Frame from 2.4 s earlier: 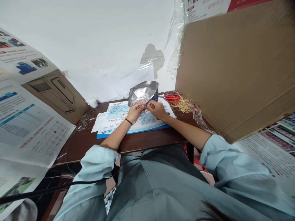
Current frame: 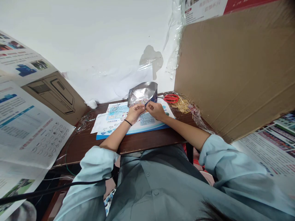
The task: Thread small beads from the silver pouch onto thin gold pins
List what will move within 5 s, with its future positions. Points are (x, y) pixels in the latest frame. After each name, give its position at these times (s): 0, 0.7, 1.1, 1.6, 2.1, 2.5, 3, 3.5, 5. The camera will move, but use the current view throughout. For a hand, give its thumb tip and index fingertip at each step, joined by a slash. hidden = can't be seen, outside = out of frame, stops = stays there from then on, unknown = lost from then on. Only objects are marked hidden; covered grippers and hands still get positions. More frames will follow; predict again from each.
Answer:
thin gold beading pin: (145, 107) (145, 107) (145, 107) (145, 107) (144, 107) (144, 107) (143, 108) (144, 107) (156, 98)
right hand: (147, 107)/(148, 110) (147, 107)/(148, 110) (146, 108)/(147, 110) (145, 107)/(145, 108) (145, 108)/(145, 107) (144, 108)/(142, 109) (144, 110)/(142, 109) (143, 108)/(144, 110) (156, 96)/(156, 97)

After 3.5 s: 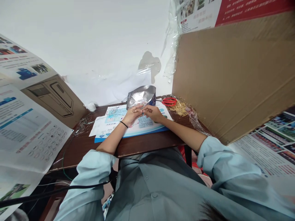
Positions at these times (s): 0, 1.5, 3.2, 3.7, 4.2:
thin gold beading pin: (142, 110) (155, 101) hidden hidden hidden
right hand: (142, 111)/(142, 112) (155, 99)/(154, 100) (144, 110)/(144, 113) (143, 108)/(143, 111) (145, 113)/(144, 114)

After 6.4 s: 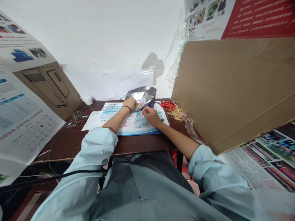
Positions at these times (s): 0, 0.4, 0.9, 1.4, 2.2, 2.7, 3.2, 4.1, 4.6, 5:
left hand: (134, 106)/(135, 106) (139, 111)/(140, 111) (142, 115)/(142, 113) (140, 115)/(141, 113) (142, 115)/(141, 113) (142, 114)/(140, 113) stops

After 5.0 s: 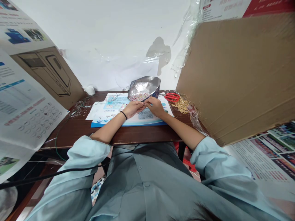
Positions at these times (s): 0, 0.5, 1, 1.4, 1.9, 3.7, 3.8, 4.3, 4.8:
left hand: (146, 104)/(144, 106) (146, 104)/(144, 106) (146, 103)/(144, 107) (145, 103)/(143, 107) (144, 102)/(143, 106) (144, 101)/(142, 104) (143, 96)/(142, 100) (141, 101)/(141, 101) (141, 98)/(142, 100)

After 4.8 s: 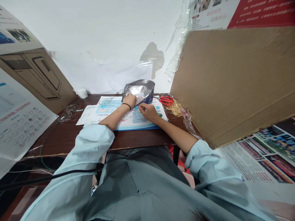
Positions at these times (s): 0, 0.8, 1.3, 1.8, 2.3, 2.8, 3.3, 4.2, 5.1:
left hand: (135, 102)/(137, 103) (139, 106)/(139, 105) stops

